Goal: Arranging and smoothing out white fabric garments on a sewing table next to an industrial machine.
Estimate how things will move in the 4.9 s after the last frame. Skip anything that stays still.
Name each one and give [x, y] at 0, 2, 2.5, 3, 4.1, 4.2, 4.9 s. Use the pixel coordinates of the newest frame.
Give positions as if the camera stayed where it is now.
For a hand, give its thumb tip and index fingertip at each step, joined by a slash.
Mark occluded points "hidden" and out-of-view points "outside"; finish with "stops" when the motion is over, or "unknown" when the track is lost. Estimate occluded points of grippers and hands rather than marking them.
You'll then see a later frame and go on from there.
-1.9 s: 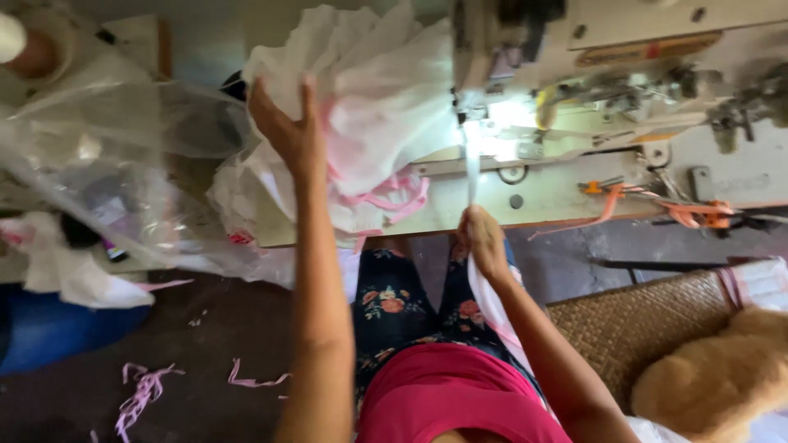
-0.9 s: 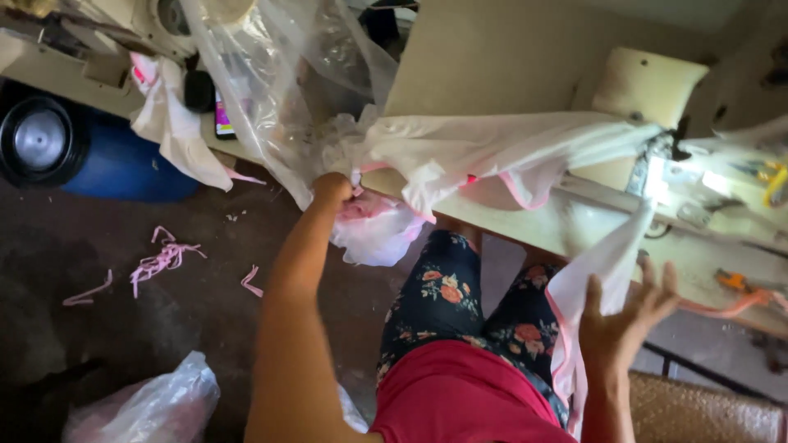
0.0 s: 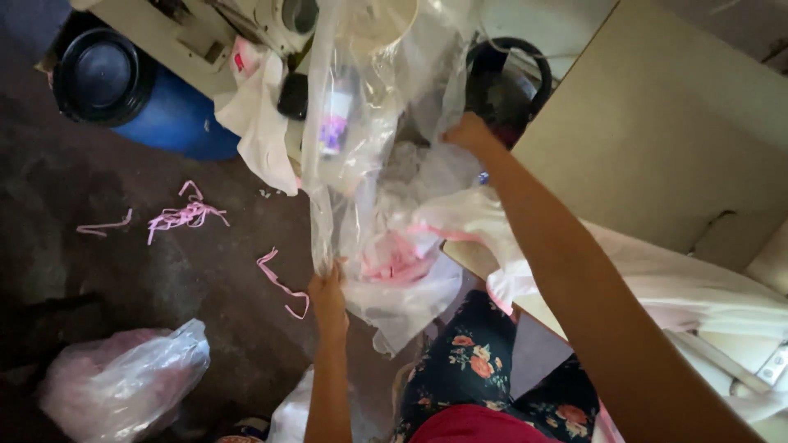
clear plastic bag: [382, 185] [431, 192] [424, 193] [442, 193] [457, 208] [459, 202] [467, 191]
white shirt with pink trim: [591, 271] [591, 271] [607, 326] [648, 335] stops
left hand: [335, 262]/[340, 258] [354, 271]/[353, 272] [349, 248]/[349, 250] [415, 278]/[383, 264] [421, 118]/[421, 107] [428, 116]/[425, 90] [723, 439]/[699, 434]
right hand: [439, 138]/[451, 123] [560, 131]/[561, 115] [466, 219]/[471, 226] [438, 292]/[438, 283] [502, 330]/[507, 337] [505, 331]/[504, 333] outside

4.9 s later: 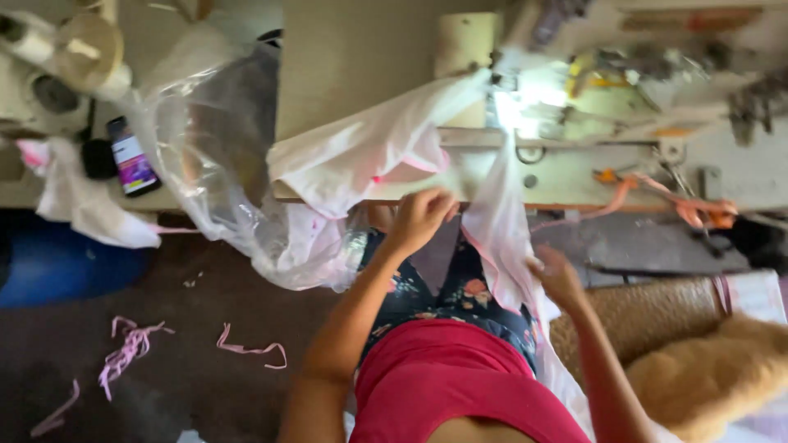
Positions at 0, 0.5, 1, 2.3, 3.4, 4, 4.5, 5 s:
white shirt with pink trim: [505, 240] [490, 265] [476, 217] [471, 174] [486, 160] [478, 146] [507, 142] [523, 120]
white shirt with pink trim: hidden hidden hidden hidden hidden hidden [580, 349] [555, 290]
left hand: [459, 198]/[450, 207] [435, 161]/[429, 152] [437, 133]/[431, 134] [446, 67]/[425, 57] [388, 116]/[382, 126] [408, 222]/[401, 219] [385, 163]/[378, 170] [385, 112]/[379, 120]
right hand: [527, 261]/[538, 250] [565, 316]/[569, 320] [526, 194]/[519, 202] [510, 199]/[503, 219] [512, 224]/[493, 237] [507, 190]/[496, 185] [515, 265]/[504, 287] [516, 213]/[501, 240]

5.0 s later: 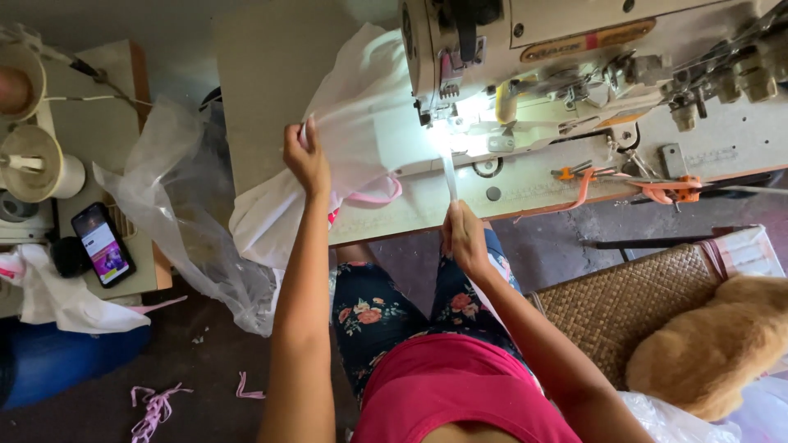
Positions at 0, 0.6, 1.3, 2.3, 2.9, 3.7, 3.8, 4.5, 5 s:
white shirt with pink trim: [363, 129] [327, 112] [327, 112] [327, 112] [327, 112] [327, 112] [327, 112] hidden hidden
white shirt with pink trim: [502, 273] [464, 278] [427, 216] [430, 231] [405, 183] [385, 192] [387, 192] [375, 160] [387, 168]
left hand: [309, 120]/[306, 129] [462, 205]/[449, 194] [419, 136]/[426, 151] [404, 160]/[393, 156] [392, 82]/[369, 84] [305, 169]/[308, 180] [302, 164]/[306, 176] [340, 131]/[289, 108] [334, 194]/[332, 205]
right hand: [454, 202]/[444, 232] [506, 317]/[510, 322] [460, 188]/[459, 194] [473, 251]/[461, 262] [451, 205]/[453, 225] [458, 202]/[449, 218] [459, 206]/[450, 223] [450, 183]/[446, 203] [460, 241]/[453, 241]

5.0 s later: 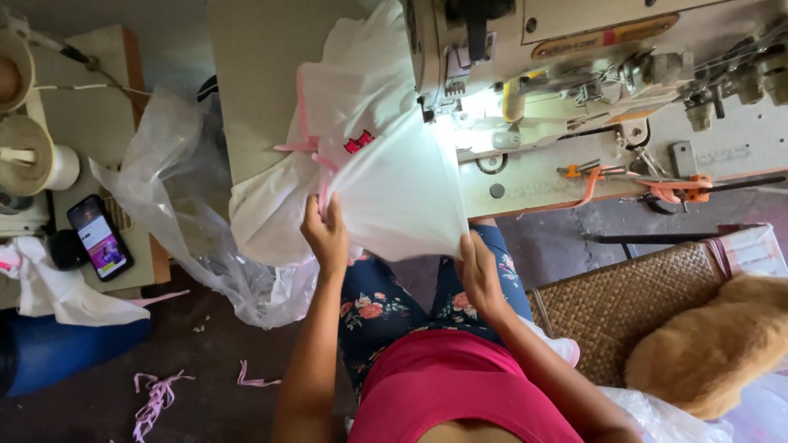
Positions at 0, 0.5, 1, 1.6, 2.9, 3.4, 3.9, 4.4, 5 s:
white shirt with pink trim: [388, 172] [368, 129] [374, 113] [316, 61] [316, 61] [316, 61] [316, 61] [316, 61] hidden
white shirt with pink trim: [554, 347] [534, 323] [509, 315] [554, 212] [423, 221] [403, 195] [397, 157] [387, 185] [379, 155]
left hand: [334, 194]/[331, 204] [312, 128]/[308, 144] [336, 76]/[331, 81] [390, 147]/[401, 173] [374, 146]/[361, 155] [359, 80]/[340, 101] [364, 140]/[323, 107] [326, 158]/[328, 170] [344, 149]/[302, 131]
right hand: [461, 243]/[454, 243] [463, 235]/[460, 251] [453, 163]/[447, 185] [459, 292]/[461, 288] [465, 226]/[455, 235] [456, 221]/[454, 243] [450, 180]/[446, 199] [460, 198]/[449, 214] [453, 171]/[443, 186]

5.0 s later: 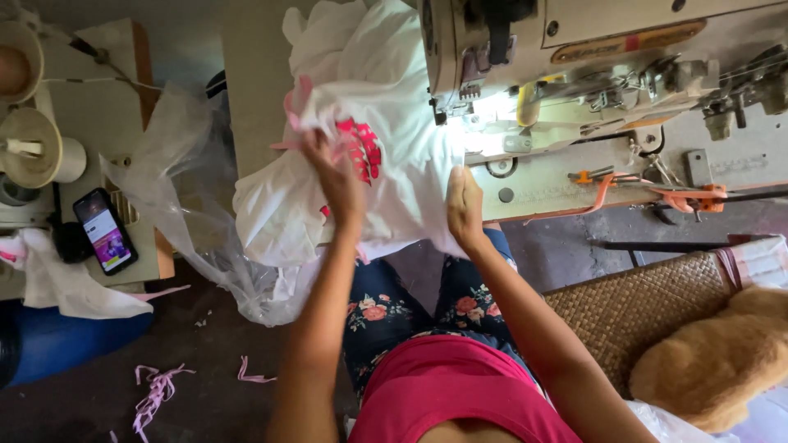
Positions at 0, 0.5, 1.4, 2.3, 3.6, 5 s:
white shirt with pink trim: [388, 154] [405, 163] [379, 106] [354, 124] stops
white shirt with pink trim: hidden hidden [524, 336] [463, 275] [442, 235] [424, 211]
left hand: [351, 146]/[310, 127] [330, 196]/[331, 207] [337, 91]/[313, 83] [366, 206]/[375, 185] [426, 118]/[422, 123] [410, 107]/[396, 113]
right hand: [461, 172]/[450, 186] [469, 252]/[465, 267] [462, 182]/[460, 209] [576, 380]/[537, 344] [471, 182]/[465, 181] [463, 205]/[460, 220]

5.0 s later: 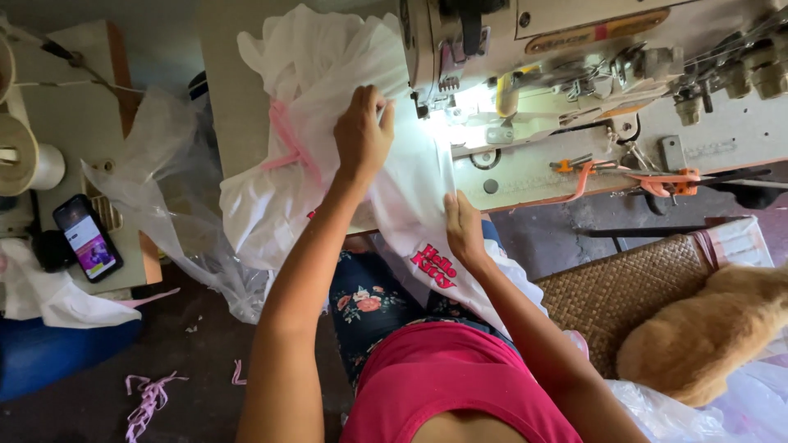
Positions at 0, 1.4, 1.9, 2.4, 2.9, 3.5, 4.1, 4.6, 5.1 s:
white shirt with pink trim: [412, 203] [379, 176] [368, 155] [377, 165] [365, 131] [351, 116] [340, 120] stops
white shirt with pink trim: hidden hidden hidden [518, 289] [514, 278] [504, 264] [394, 236] [419, 214] [444, 226]
left hand: [393, 101]/[379, 107] [316, 126]/[311, 136] [315, 115]/[279, 108] [325, 201]/[321, 207] [304, 133]/[296, 141] [308, 109]/[283, 104] [337, 139]/[380, 169] [380, 170]/[375, 164] [427, 180]/[416, 186]
right hand: [450, 196]/[448, 211] [458, 208]/[448, 227] [449, 179]/[438, 193] [457, 214]/[448, 215] [461, 223]/[457, 247] [508, 221]/[498, 216] [389, 308]/[383, 276] [434, 206]/[430, 204] [458, 182]/[458, 183]

